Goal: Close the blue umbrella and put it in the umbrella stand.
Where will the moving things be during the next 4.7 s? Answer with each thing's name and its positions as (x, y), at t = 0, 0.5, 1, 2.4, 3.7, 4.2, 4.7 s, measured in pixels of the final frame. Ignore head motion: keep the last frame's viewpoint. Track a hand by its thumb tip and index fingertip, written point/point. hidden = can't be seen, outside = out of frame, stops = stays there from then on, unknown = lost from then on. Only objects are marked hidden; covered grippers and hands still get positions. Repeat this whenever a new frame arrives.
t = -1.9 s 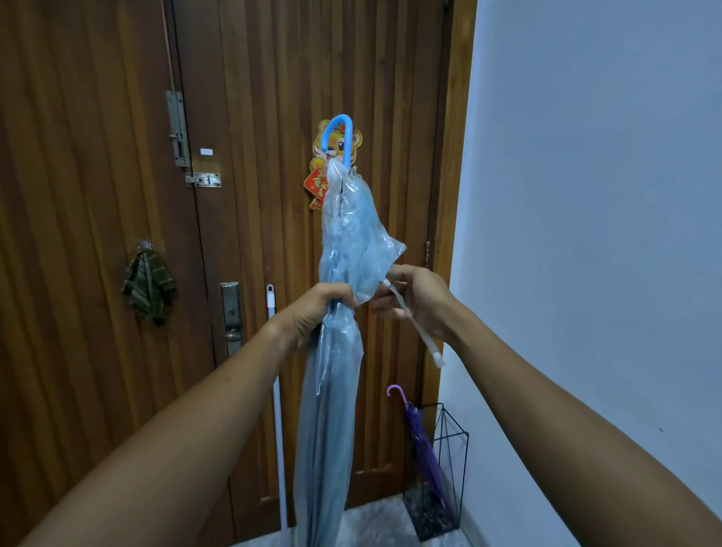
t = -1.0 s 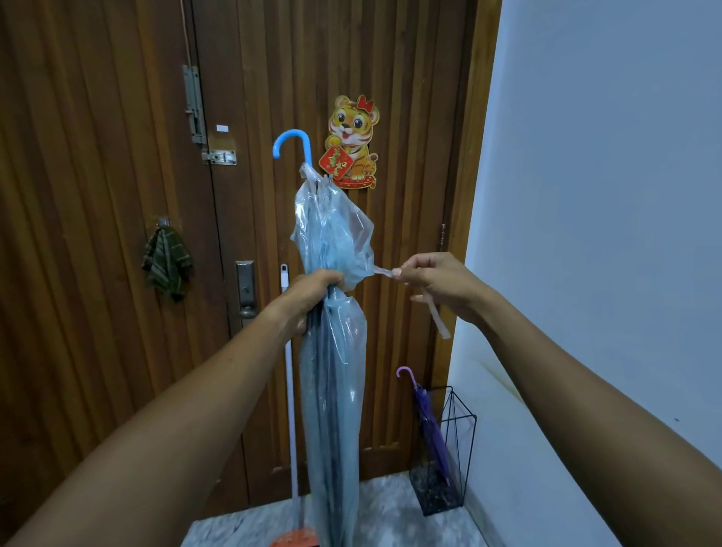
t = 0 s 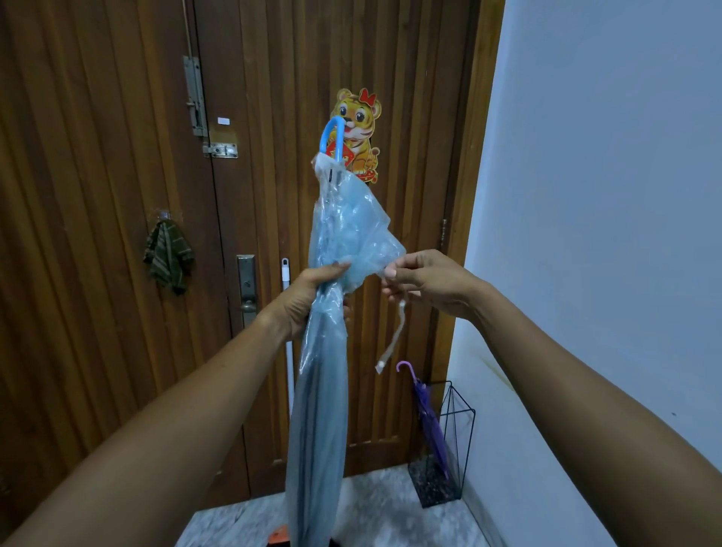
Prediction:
blue translucent umbrella: (326, 338) (332, 342) (349, 340) (341, 325) (363, 323) (333, 323) (353, 309)
left hand: (355, 269)/(360, 282) (345, 243)/(366, 285) (356, 266)/(363, 285) (358, 295)/(399, 288) (374, 287)/(389, 286) (364, 305)/(363, 296) (381, 300)/(400, 305)
right hand: (386, 274)/(382, 280) (366, 261)/(366, 267) (368, 265)/(380, 235) (362, 252)/(355, 248) (373, 257)/(378, 247) (376, 253)/(402, 264) (389, 255)/(384, 264)

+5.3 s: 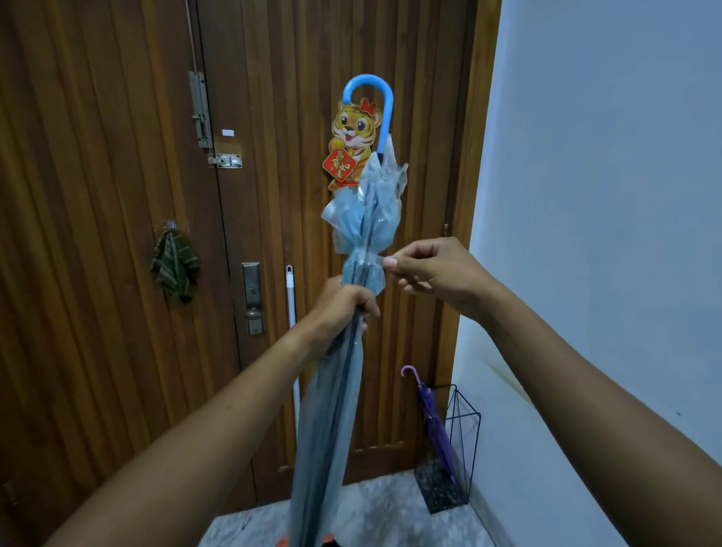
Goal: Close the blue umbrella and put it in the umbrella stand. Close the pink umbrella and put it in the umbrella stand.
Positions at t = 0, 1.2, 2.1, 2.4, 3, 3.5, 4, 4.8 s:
blue translucent umbrella: (347, 321) (331, 324) (404, 311) (456, 288) (470, 288) (457, 348) (452, 390) (458, 366)
left hand: (375, 314)/(368, 300) (340, 292)/(351, 280) (412, 290)/(421, 291) (458, 276)/(464, 278) (468, 286)/(469, 285) (456, 359)/(456, 359) (450, 398)/(449, 397) (395, 377)/(395, 380)
right hand: (387, 262)/(389, 269) (351, 264)/(353, 268) (419, 270)/(423, 270) (465, 258)/(468, 256) (474, 290)/(477, 281) (462, 361)/(462, 350) (453, 396)/(456, 395) (412, 376)/(411, 373)

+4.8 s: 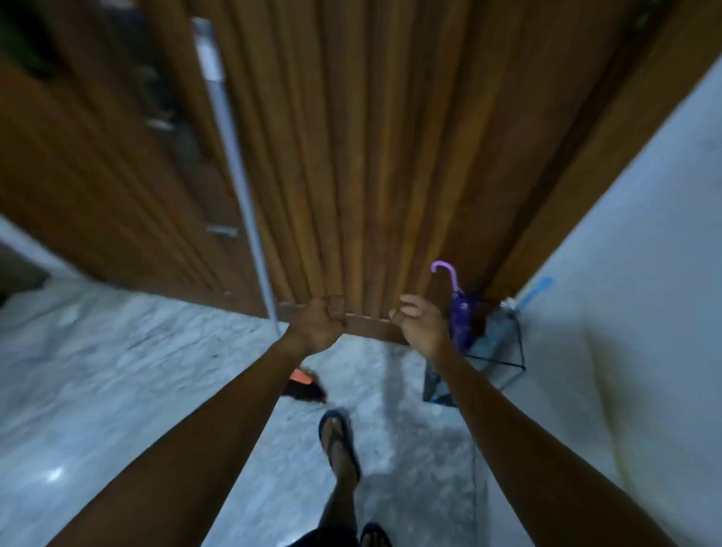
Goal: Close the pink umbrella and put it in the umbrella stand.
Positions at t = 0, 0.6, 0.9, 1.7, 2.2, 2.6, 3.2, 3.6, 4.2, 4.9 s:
left hand: (343, 324)/(343, 327) outside unknown
right hand: (393, 320)/(400, 309) outside unknown

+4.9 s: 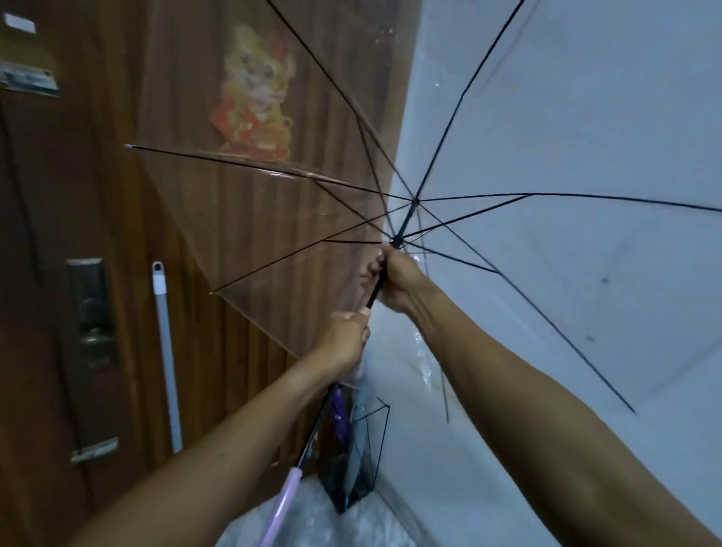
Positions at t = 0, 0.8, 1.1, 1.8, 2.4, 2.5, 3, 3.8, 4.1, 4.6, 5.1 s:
pink translucent umbrella: (400, 231) (495, 202) (509, 228) (488, 212) (468, 219) (459, 219) (418, 241) (408, 237) (442, 222) (411, 238) (370, 246)
left hand: (363, 308)/(359, 333) (429, 284)/(420, 306) (448, 292)/(429, 308) (424, 291)/(427, 307) (410, 304)/(411, 328) (403, 300)/(406, 324) (385, 294)/(389, 316) (360, 289)/(361, 311) (397, 297)/(392, 321) (391, 241)/(350, 239) (361, 255)/(344, 254)
right hand: (385, 248)/(382, 261) (458, 224)/(461, 232) (459, 252)/(466, 264) (438, 236)/(436, 246) (419, 247)/(428, 253) (414, 244)/(417, 250) (383, 279)/(383, 283) (407, 233)/(412, 239) (391, 227)/(413, 240) (388, 267)/(388, 255) (390, 261)/(390, 245)

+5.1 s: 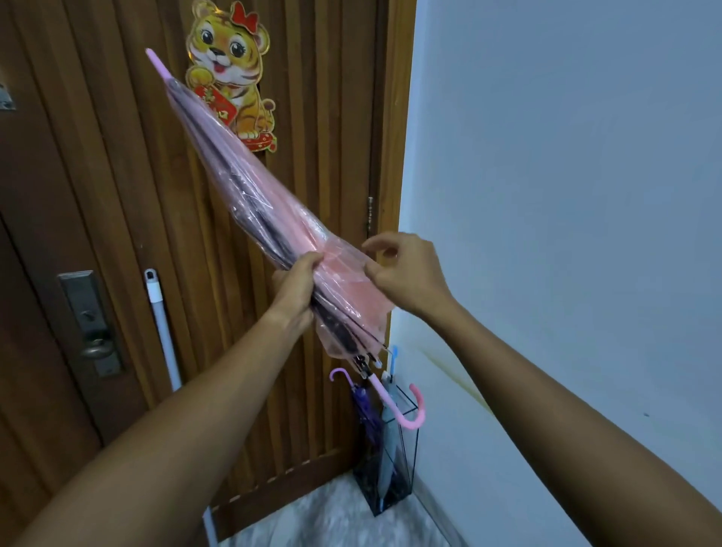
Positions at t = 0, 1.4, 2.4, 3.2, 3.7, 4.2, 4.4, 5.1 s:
pink translucent umbrella: (302, 248) (306, 318) (312, 325) (331, 352) (346, 342) (314, 338) (324, 341) (320, 324)
left hand: (329, 255)/(316, 254) (335, 333)/(319, 315) (339, 321)/(331, 300) (359, 334)/(373, 325) (379, 313)/(376, 314) (330, 324)/(336, 314) (349, 338)/(346, 319) (346, 324)/(349, 300)
right hand: (357, 262)/(360, 240) (357, 295)/(361, 284) (345, 296)/(352, 319) (362, 303)/(363, 307) (357, 292)/(367, 279) (351, 293)/(373, 315) (354, 298)/(351, 303) (335, 282)/(353, 290)

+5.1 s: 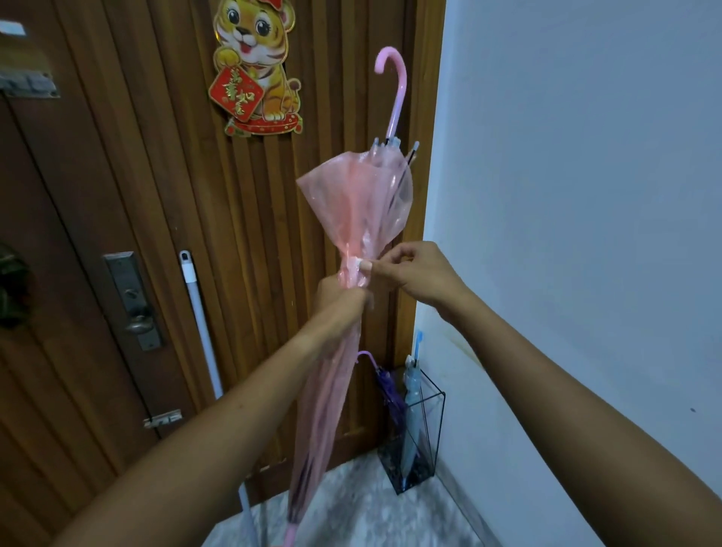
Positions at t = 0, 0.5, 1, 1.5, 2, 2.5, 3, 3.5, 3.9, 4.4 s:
pink translucent umbrella: (344, 305) (354, 308) (365, 307) (362, 307) (364, 294) (353, 297) (355, 293) (357, 297) (362, 286) (360, 290)
left hand: (370, 305)/(373, 282) (375, 304)/(381, 296) (402, 309)/(371, 286) (371, 319)/(383, 295) (380, 291)/(378, 273) (381, 277)/(356, 263) (371, 266)/(374, 262) (370, 269)/(380, 256) (371, 271)/(374, 253) (359, 272)/(368, 259)
right hand: (359, 263)/(378, 271) (385, 256)/(393, 265) (373, 271)/(389, 283) (391, 265)/(386, 268) (372, 269)/(380, 270) (385, 252)/(375, 252) (382, 255)/(378, 256) (378, 264)/(380, 265) (377, 266)/(380, 266) (367, 264)/(369, 268)

